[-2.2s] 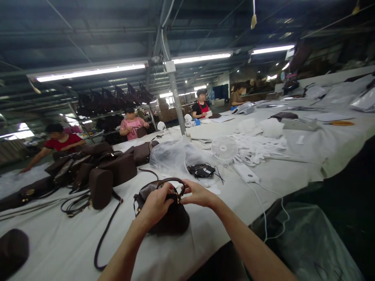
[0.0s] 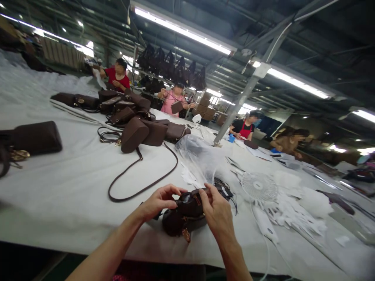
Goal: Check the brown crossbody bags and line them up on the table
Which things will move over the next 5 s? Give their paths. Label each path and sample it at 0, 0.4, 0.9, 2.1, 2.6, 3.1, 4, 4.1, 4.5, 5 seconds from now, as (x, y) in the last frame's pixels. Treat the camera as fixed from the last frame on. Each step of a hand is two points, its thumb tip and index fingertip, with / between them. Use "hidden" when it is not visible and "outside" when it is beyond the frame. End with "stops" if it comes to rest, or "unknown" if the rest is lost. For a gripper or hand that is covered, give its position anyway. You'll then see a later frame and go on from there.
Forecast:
brown crossbody bag: (185, 214) (187, 215) (192, 213) (194, 212) (197, 211) (198, 206) (186, 208) (185, 207) (192, 209) (194, 206)
left hand: (177, 207)/(181, 196) (189, 214)/(195, 198) (195, 209)/(196, 197) (192, 208)/(196, 213) (194, 208)/(191, 204) (191, 209)/(194, 202) (179, 197)/(185, 191) (180, 200)/(185, 195) (188, 209)/(196, 201) (192, 209)/(192, 198)
right hand: (202, 189)/(203, 184) (197, 195)/(200, 187) (201, 195)/(202, 185) (201, 211)/(199, 192) (198, 203)/(197, 191) (202, 213)/(204, 201) (199, 199)/(198, 195) (193, 196)/(192, 194) (198, 197)/(197, 199) (206, 195)/(205, 202)

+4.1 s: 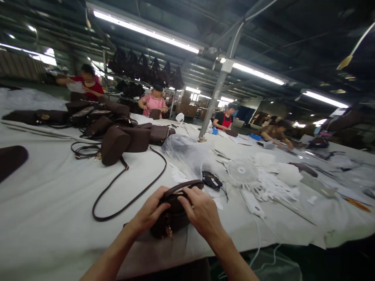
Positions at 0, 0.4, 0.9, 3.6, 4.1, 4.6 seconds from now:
brown crossbody bag: (175, 211) (181, 212) (184, 208) hidden hidden hidden
brown crossbody bag: (114, 145) (114, 145) (114, 145) (84, 152) (75, 173) (166, 215)
left hand: (169, 206)/(174, 198) (178, 212)/(185, 202) (183, 211)/(182, 200) (79, 153)/(67, 149) (61, 191)/(54, 187) (172, 275)/(184, 251)
right hand: (181, 198)/(180, 196) (185, 197)/(185, 200) (193, 194)/(193, 201) unknown

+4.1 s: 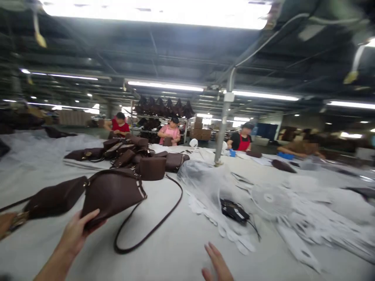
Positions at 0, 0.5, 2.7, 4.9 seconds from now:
brown crossbody bag: (112, 195) (185, 243) (191, 234) (191, 234)
black hang tag with string: hidden hidden (242, 208) (152, 245)
left hand: (102, 210)/(98, 207) outside (182, 257)/(189, 252) (164, 269)/(169, 262)
right hand: (203, 265)/(201, 245) (201, 255)/(204, 238) (254, 202)/(250, 206) unknown

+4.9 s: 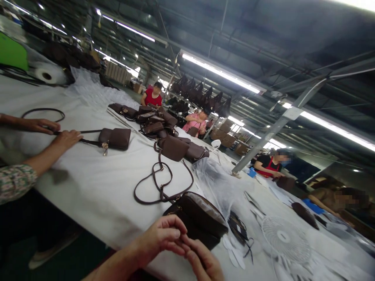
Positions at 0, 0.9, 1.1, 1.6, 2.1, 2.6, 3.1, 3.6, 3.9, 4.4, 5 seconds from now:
brown crossbody bag: (198, 222) (186, 223) (187, 223) (188, 225) (188, 224) stops
black hang tag with string: (173, 213) hidden hidden (187, 214) (185, 215) (191, 219) stops
left hand: (182, 237)/(184, 234) (170, 188)/(176, 189) (171, 185)/(172, 188) (170, 190)/(174, 186) (170, 193)/(178, 183) (170, 187)/(176, 181) (175, 191)/(175, 189) (174, 190)/(173, 193) (174, 191)/(174, 190) (173, 190)/(174, 192) (175, 193)/(173, 193)

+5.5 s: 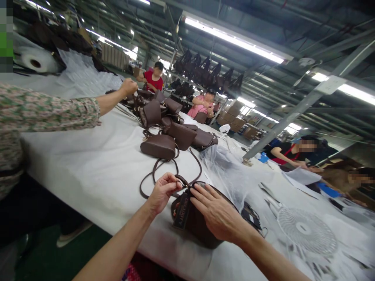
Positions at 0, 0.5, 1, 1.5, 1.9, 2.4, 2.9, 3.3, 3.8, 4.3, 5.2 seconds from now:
brown crossbody bag: (203, 217) (205, 216) (203, 217) (203, 216) (203, 220) (208, 217) (199, 210) (205, 216) (247, 252) (218, 214) (202, 216)
black hang tag with string: (182, 212) hidden hidden hidden (175, 181) (161, 188) (147, 196) (158, 204) stops
left hand: (179, 185)/(174, 183) (171, 184)/(171, 176) (173, 186)/(173, 177) (171, 179)/(171, 176) (168, 179)/(170, 178) (174, 183)/(173, 186) (137, 196)/(137, 194) (165, 158)/(175, 157) (268, 193)/(257, 193) (195, 137)/(198, 143) (222, 169)/(214, 165)
right hand: (201, 216)/(187, 201) (183, 203)/(179, 205) (181, 204)/(178, 207) (177, 200)/(175, 204) (183, 185)/(179, 185) (175, 186)/(173, 188) (206, 203)/(207, 194) (209, 209)/(207, 196) (238, 187)/(255, 166) (256, 195)/(246, 181) (228, 159)/(229, 162)

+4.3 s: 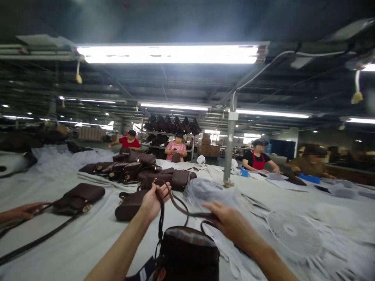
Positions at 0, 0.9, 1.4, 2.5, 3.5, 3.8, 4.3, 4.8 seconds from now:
brown crossbody bag: (189, 254) (171, 264) (169, 268) (179, 257) (185, 252) (182, 256) (173, 266) (168, 265)
white paper strip: hidden hidden hidden hidden (272, 246) (280, 248) (213, 280) (191, 242)
left hand: (155, 185)/(157, 190) (173, 205)/(170, 203) (163, 192)/(161, 201) (188, 215)/(188, 213) (185, 209)/(176, 211) (184, 209)/(175, 211) (181, 207)/(178, 208) (182, 217)/(189, 206)
right hand: (211, 216)/(201, 207) (180, 193)/(184, 196) (178, 217)/(172, 218) (191, 197)/(189, 199) (262, 251)/(261, 259) (262, 259)/(264, 264) (191, 243)/(192, 220) (180, 213)/(181, 217)

